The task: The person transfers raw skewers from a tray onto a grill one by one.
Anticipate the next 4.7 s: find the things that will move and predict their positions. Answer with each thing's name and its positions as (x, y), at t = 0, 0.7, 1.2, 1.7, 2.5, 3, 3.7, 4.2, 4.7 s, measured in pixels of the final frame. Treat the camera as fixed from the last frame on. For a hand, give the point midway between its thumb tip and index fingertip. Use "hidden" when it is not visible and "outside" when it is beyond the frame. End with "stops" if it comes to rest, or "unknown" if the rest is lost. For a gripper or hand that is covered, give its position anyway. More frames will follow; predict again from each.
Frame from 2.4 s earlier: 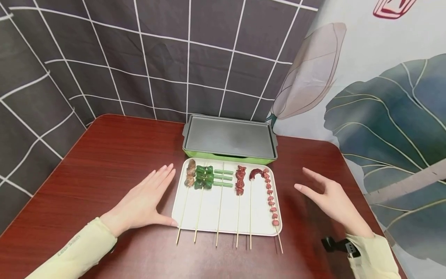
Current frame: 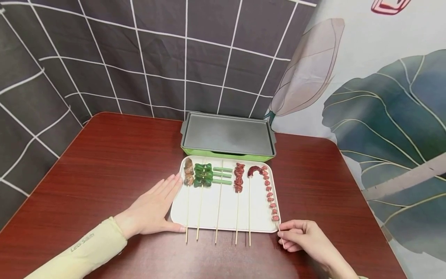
small red sausage skewer: (271, 198) (276, 195) (277, 190) (277, 161) (268, 141) (266, 142) stops
right hand: (282, 233) (286, 234) (289, 232) (287, 196) (275, 165) (274, 165) (274, 166) (275, 176) (270, 195)

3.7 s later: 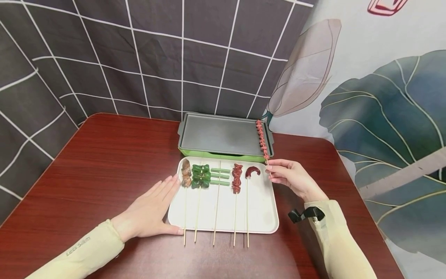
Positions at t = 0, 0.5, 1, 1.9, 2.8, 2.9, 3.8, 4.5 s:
curved dark red tentacle skewer: (248, 176) (248, 176) (248, 176) (248, 176) (250, 172) (249, 172) (251, 150) (256, 117)
right hand: (271, 166) (273, 176) (268, 195) (253, 214) (258, 217) (258, 217) (264, 200) (264, 154)

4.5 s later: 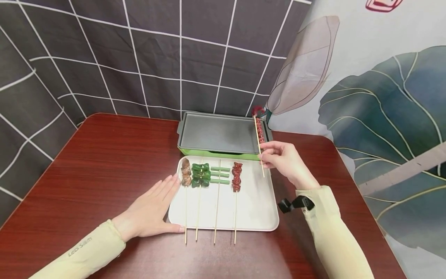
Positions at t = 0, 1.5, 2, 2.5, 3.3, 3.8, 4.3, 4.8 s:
curved dark red tentacle skewer: (255, 115) (245, 125) stops
right hand: (263, 153) (258, 156) (251, 182) (242, 203) (238, 211) (240, 211) (244, 209) (246, 210)

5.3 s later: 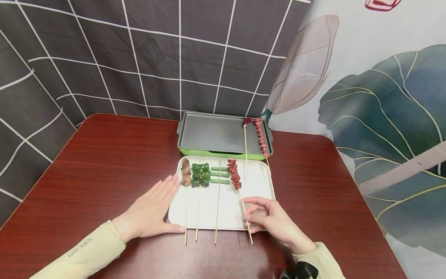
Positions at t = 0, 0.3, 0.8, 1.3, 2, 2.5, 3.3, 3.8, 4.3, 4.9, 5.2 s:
red meat chunk skewer: (235, 178) (231, 178) (234, 168) (241, 149) (241, 131) (239, 129) stops
right hand: (246, 210) (245, 213) (247, 204) (252, 185) (249, 154) (244, 147) (245, 147) (239, 162) (233, 189) (224, 206) (222, 209)

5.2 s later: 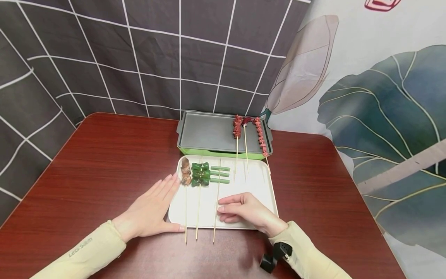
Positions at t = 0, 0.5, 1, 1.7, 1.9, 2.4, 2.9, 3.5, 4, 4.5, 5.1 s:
green bean skewer: (220, 174) (220, 174) (221, 174) (223, 170) (222, 169) (219, 168) (217, 165) (225, 159) (229, 159) (222, 155) (230, 113)
right hand: (222, 208) (221, 209) (224, 207) (228, 206) (228, 207) (227, 207) (226, 205) (232, 198) (236, 198) (232, 195) (235, 149)

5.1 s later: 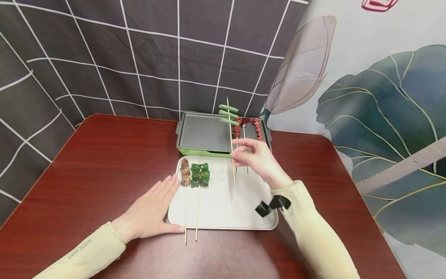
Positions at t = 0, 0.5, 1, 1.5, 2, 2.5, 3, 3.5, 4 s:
green bean skewer: (229, 114) (222, 123) stops
right hand: (235, 149) (228, 141) (228, 141) (230, 141) (226, 159) (220, 179) (211, 198) (204, 207) (199, 210)

